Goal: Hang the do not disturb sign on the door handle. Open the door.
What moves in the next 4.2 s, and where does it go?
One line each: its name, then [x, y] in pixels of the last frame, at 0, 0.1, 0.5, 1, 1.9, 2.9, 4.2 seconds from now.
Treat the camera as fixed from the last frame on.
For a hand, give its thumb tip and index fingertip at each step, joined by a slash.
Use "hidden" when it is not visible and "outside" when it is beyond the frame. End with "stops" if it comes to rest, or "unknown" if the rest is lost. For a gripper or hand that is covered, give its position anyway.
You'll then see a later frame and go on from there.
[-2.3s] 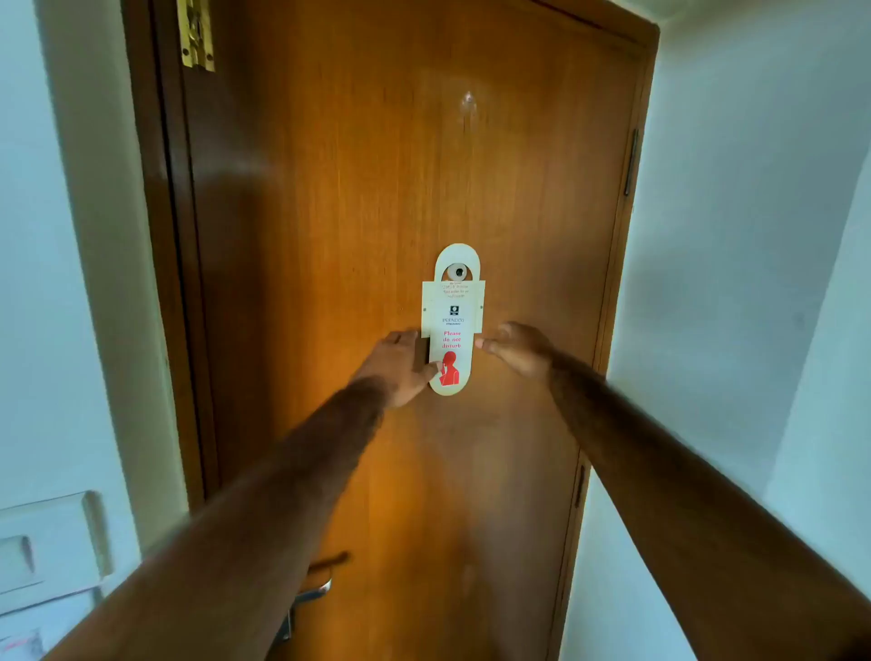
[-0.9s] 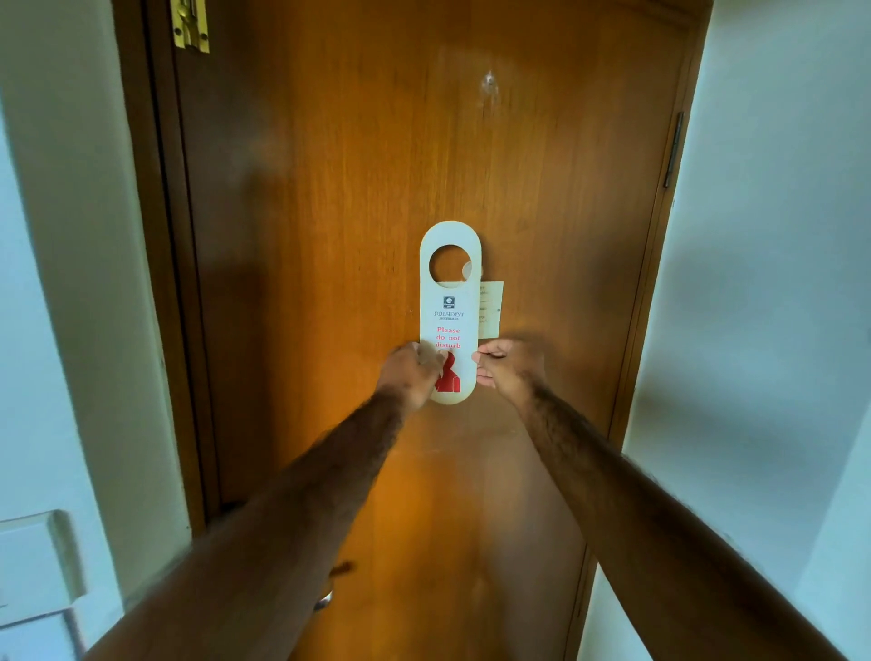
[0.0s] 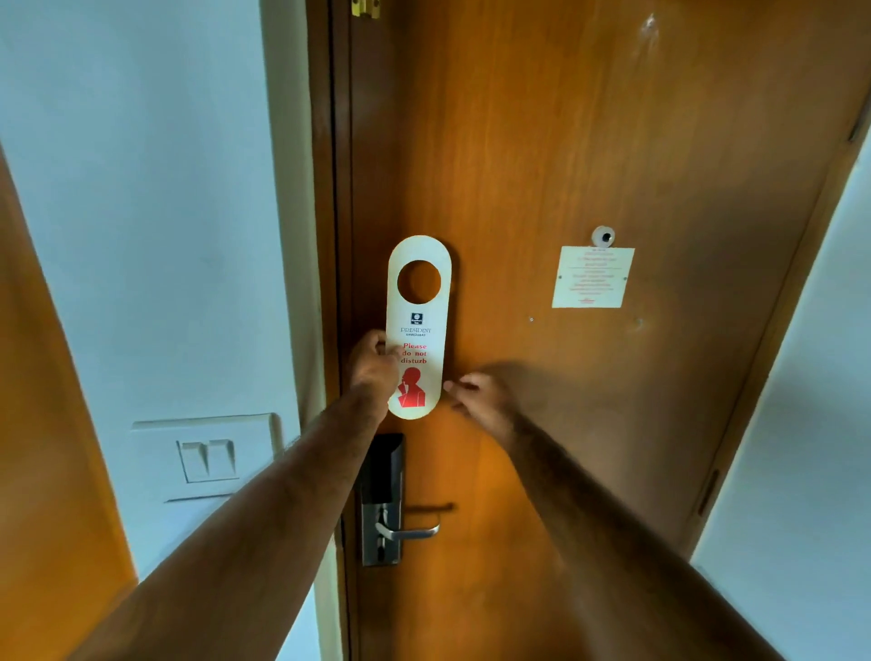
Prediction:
white do not disturb sign: [416, 328] [407, 342] [399, 358] [400, 359] [396, 383] [343, 470] outside
brown wooden door: [558, 368] [558, 368] [558, 368] [512, 382] [505, 431] [541, 492] [603, 562]
left hand: [402, 348]/[393, 339] [392, 361]/[384, 353] [386, 378]/[379, 372] [386, 378]/[378, 372] [386, 400]/[379, 391] [345, 482]/[354, 464] outside
right hand: [445, 386]/[449, 396] [436, 422]/[443, 440] [382, 531]/[401, 514] [364, 552]/[388, 539] [385, 554]/[381, 585] outside outside

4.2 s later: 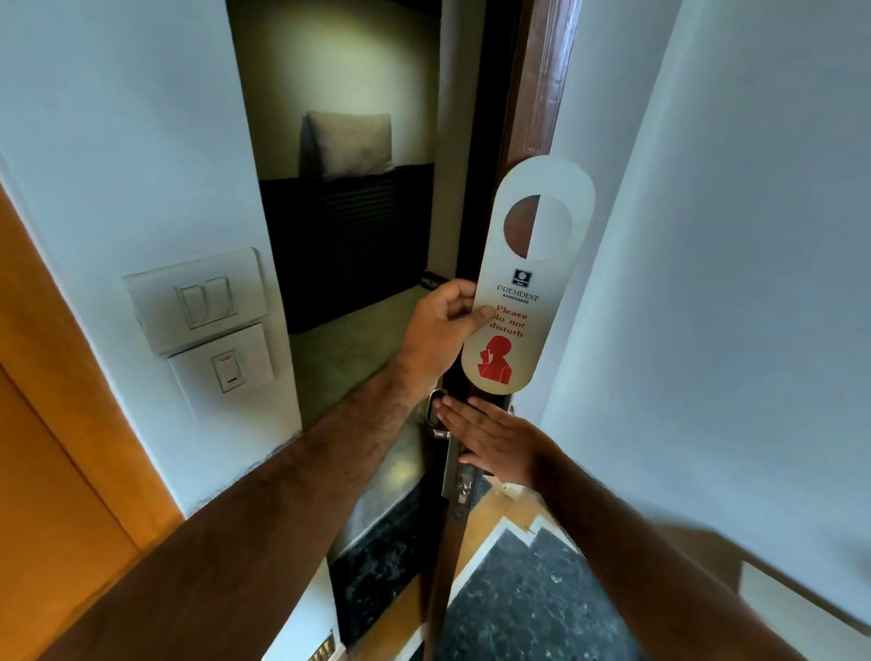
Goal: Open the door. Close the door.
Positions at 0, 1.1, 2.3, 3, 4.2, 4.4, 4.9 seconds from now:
white do not disturb sign: [521, 282] [471, 392] [498, 467] [498, 467] hidden hidden hidden
brown wooden door: [497, 259] [544, 288] [545, 302] [499, 250] [409, 245] [407, 240] [402, 239]
left hand: [487, 314]/[488, 303] [446, 422]/[450, 410] [459, 453]/[461, 414] [553, 307]/[577, 256] [364, 265]/[385, 230] [357, 252]/[363, 206] [349, 248]/[332, 203]
right hand: [459, 451]/[445, 404] [527, 455]/[511, 419] [524, 456]/[509, 417] [466, 449]/[449, 409] [395, 421]/[393, 394] [382, 423]/[382, 393] [346, 407]/[354, 380]

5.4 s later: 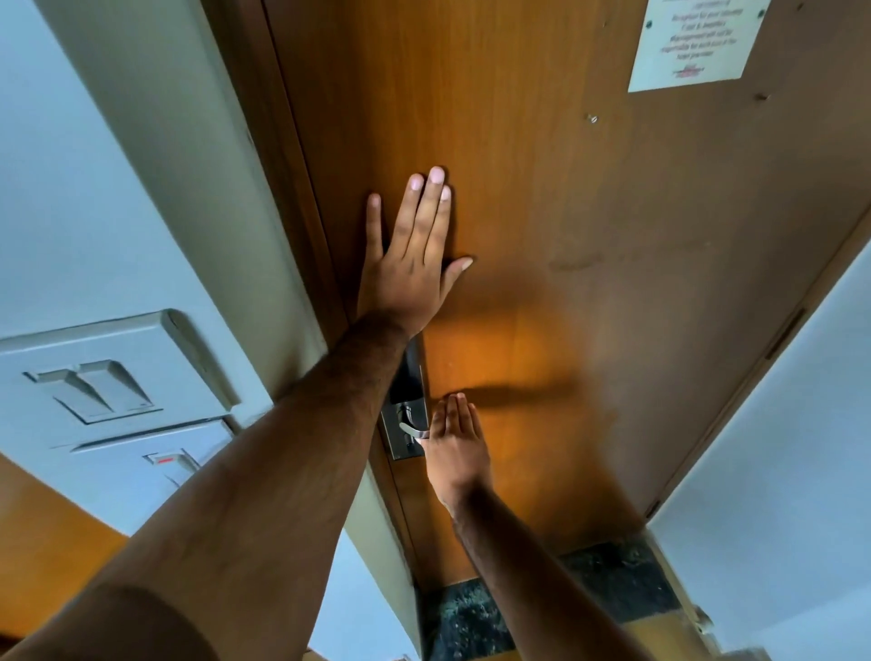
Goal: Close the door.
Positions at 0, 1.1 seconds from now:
brown wooden door: [578, 259] [616, 220]
left hand: [468, 250]/[434, 184] [490, 259]/[438, 180]
right hand: [426, 443]/[450, 408] [536, 319]/[574, 279]

